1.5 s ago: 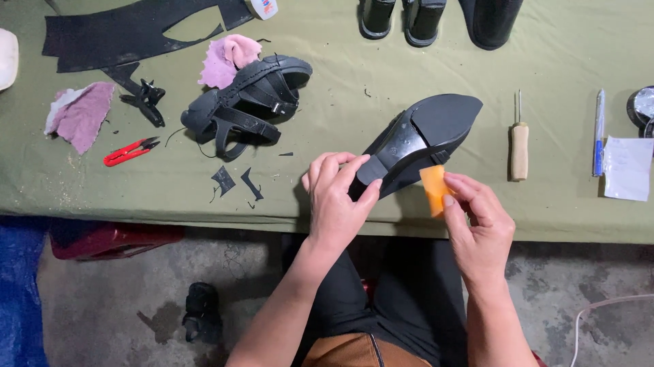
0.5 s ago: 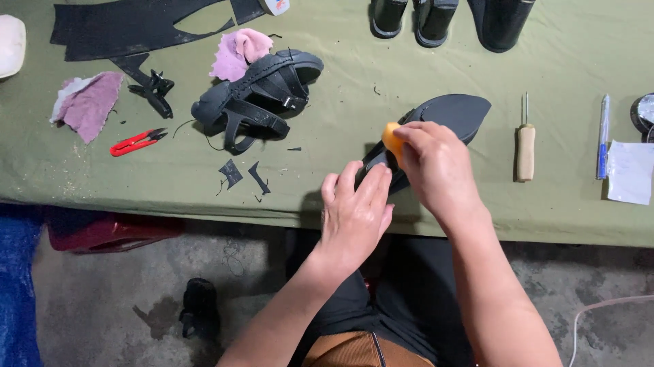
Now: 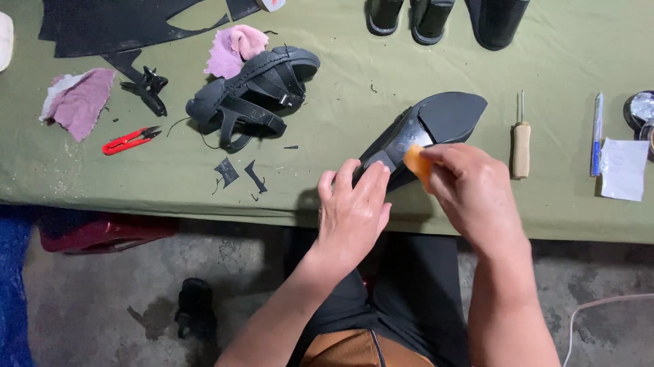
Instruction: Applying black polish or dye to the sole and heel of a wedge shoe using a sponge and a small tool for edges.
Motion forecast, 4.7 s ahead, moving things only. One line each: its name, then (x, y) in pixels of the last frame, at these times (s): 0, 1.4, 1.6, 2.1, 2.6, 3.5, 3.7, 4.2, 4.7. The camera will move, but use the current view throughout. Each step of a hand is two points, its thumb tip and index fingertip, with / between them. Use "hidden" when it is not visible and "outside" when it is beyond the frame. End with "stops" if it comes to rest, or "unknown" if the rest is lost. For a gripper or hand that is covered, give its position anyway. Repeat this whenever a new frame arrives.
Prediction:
orange sponge: (417, 163) (471, 164) (472, 169) (466, 155) (427, 177) (413, 177) (404, 185) (363, 240) (370, 222)
left hand: (383, 202)/(385, 172) (379, 206)/(386, 176) (379, 205)/(386, 174) (384, 199)/(387, 172) (388, 195)/(386, 167) (368, 198)/(353, 172) (368, 198)/(352, 173) (358, 201)/(349, 174) (337, 197)/(345, 178)
right hand: (433, 165)/(420, 157) (481, 169)/(493, 150) (484, 174)/(496, 157) (475, 161)/(486, 146) (437, 183)/(442, 167) (403, 189)/(423, 168) (400, 203)/(403, 184) (368, 253)/(359, 240) (376, 241)/(365, 218)

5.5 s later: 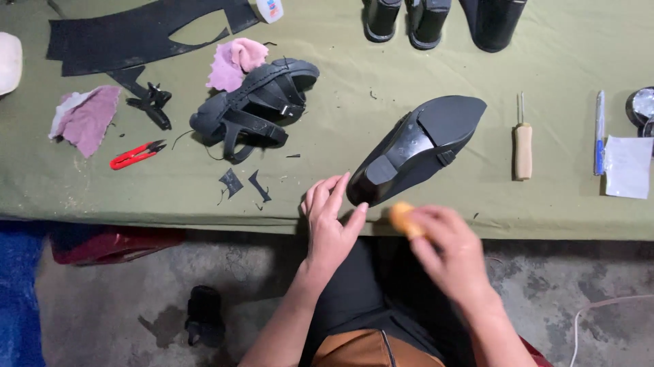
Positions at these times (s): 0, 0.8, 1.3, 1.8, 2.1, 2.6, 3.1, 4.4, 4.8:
orange sponge: (406, 220) (555, 131) (555, 131) (555, 131) (555, 131) (555, 131) (555, 131) (616, 128) (573, 112)
left hand: (364, 206)/(349, 174) (387, 198)/(374, 170) (392, 204)/(378, 173) (387, 203)/(372, 169) (375, 197)/(367, 160) (368, 188)/(364, 147) (370, 183)/(363, 146) (371, 182)/(363, 150) (371, 182)/(363, 151)
right hand: (415, 237)/(407, 218) (555, 160)/(587, 139) (440, 147)/(457, 134) (477, 126)/(467, 132) (450, 133)/(456, 142) (438, 135)/(448, 138) (444, 147)/(450, 139) (623, 134)/(645, 110) (617, 121)/(627, 101)

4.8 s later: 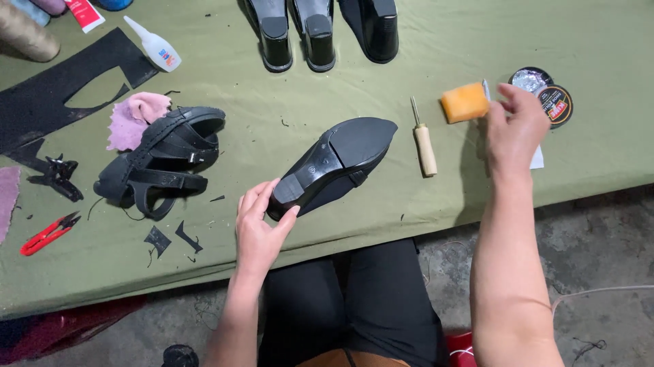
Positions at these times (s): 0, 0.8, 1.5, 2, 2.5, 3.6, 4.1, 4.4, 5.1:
wooden-handled awl: (423, 144) (423, 144) (430, 140) (441, 150) (284, 215) (233, 198) (234, 178) stops
left hand: (293, 210)/(279, 181) (293, 210)/(278, 182) (294, 209)/(275, 181) (291, 209)/(273, 183) (287, 255)/(286, 224) (236, 218)/(211, 202) (243, 192)/(221, 175) (248, 207)/(224, 188) (289, 209)/(266, 184)
right hand: (496, 107)/(500, 88) (492, 114)/(499, 99) (442, 154)/(444, 142) (447, 173)/(454, 154) (309, 246)/(311, 228) (411, 185)/(408, 178) (410, 185)/(409, 180) (403, 175)/(405, 166) (343, 165)/(356, 147)

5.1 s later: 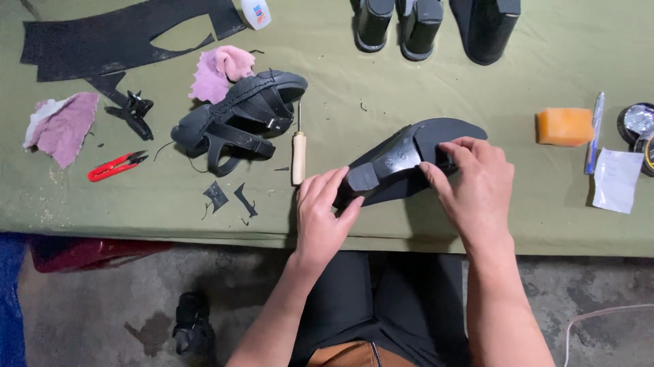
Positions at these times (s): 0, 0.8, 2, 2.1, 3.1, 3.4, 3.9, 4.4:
orange sponge: (565, 126) (565, 126) (565, 126) (565, 126) (565, 126) (565, 126) (565, 126) (580, 114)
left hand: (359, 197)/(345, 167) (372, 213)/(357, 188) (371, 218)/(357, 187) (370, 219)/(357, 188) (368, 218)/(357, 188) (368, 217)/(355, 185) (369, 208)/(377, 193) (369, 207)/(376, 188)
right hand: (426, 164)/(445, 149) (374, 214)/(375, 201) (384, 204)/(382, 201) (384, 204)/(382, 201) (370, 213)/(367, 204) (367, 217)/(370, 206) (572, 136)/(618, 123) (564, 128)/(603, 112)

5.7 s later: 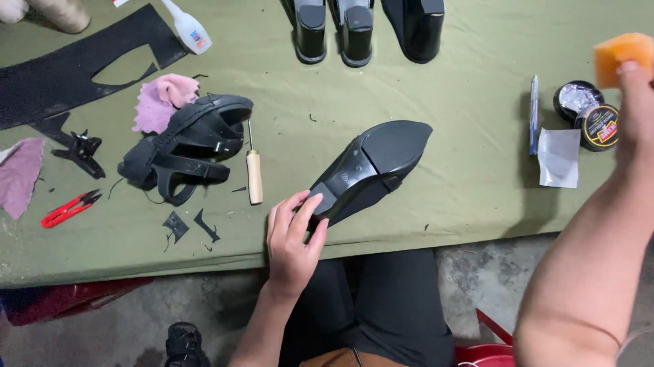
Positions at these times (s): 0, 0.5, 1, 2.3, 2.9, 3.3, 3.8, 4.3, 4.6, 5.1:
orange sponge: (623, 59) (391, 206) (389, 195) (409, 188) (394, 197) (401, 212) (414, 200) (388, 209) (406, 201) (440, 194)
left hand: (320, 214)/(319, 197) (326, 217)/(318, 195) (333, 213)/(321, 187) (332, 218)/(325, 196) (333, 221)/(323, 196) (336, 220)/(318, 192) (336, 220)/(309, 185) (336, 222)/(317, 187) (332, 222)/(318, 187) (331, 222)/(317, 195)
right hand: (632, 66)/(633, 54) (393, 218)/(402, 201) (389, 206)/(397, 186) (415, 201)/(416, 185) (400, 209)/(403, 192) (404, 218)/(404, 204) (419, 205)/(422, 191) (392, 214)/(395, 197) (410, 208)/(417, 189) (439, 193)/(449, 183)

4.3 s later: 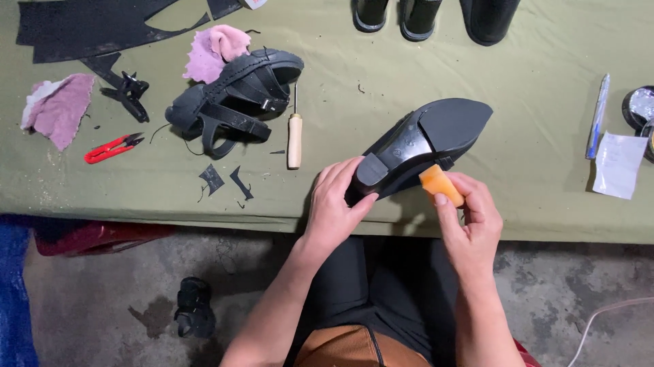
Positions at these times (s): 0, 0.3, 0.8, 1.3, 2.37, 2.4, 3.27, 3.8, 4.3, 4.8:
black pointed heeled shoe: (419, 149) (421, 149) (420, 151) (417, 152) (411, 157) (411, 158) (395, 146) (411, 132) (419, 139) (420, 137)
orange sponge: (440, 186) (460, 180) (495, 179) (470, 178) (445, 189) (445, 188) (428, 176) (487, 139) (494, 205) (471, 215)
left hand: (375, 197)/(362, 158) (371, 195)/(363, 157) (370, 196)/(362, 165) (380, 204)/(363, 180) (383, 208)/(358, 168) (382, 210)/(355, 168) (401, 228)/(379, 193) (442, 233)/(443, 200) (369, 142)/(411, 86) (369, 143)/(417, 84)
right hand: (439, 194)/(445, 177) (458, 190)/(469, 173) (489, 181)/(503, 171) (474, 186)/(482, 170) (447, 198)/(460, 178) (448, 198)/(461, 177) (435, 179)/(429, 163) (504, 141)/(498, 131) (511, 212)/(510, 195) (486, 223)/(485, 202)

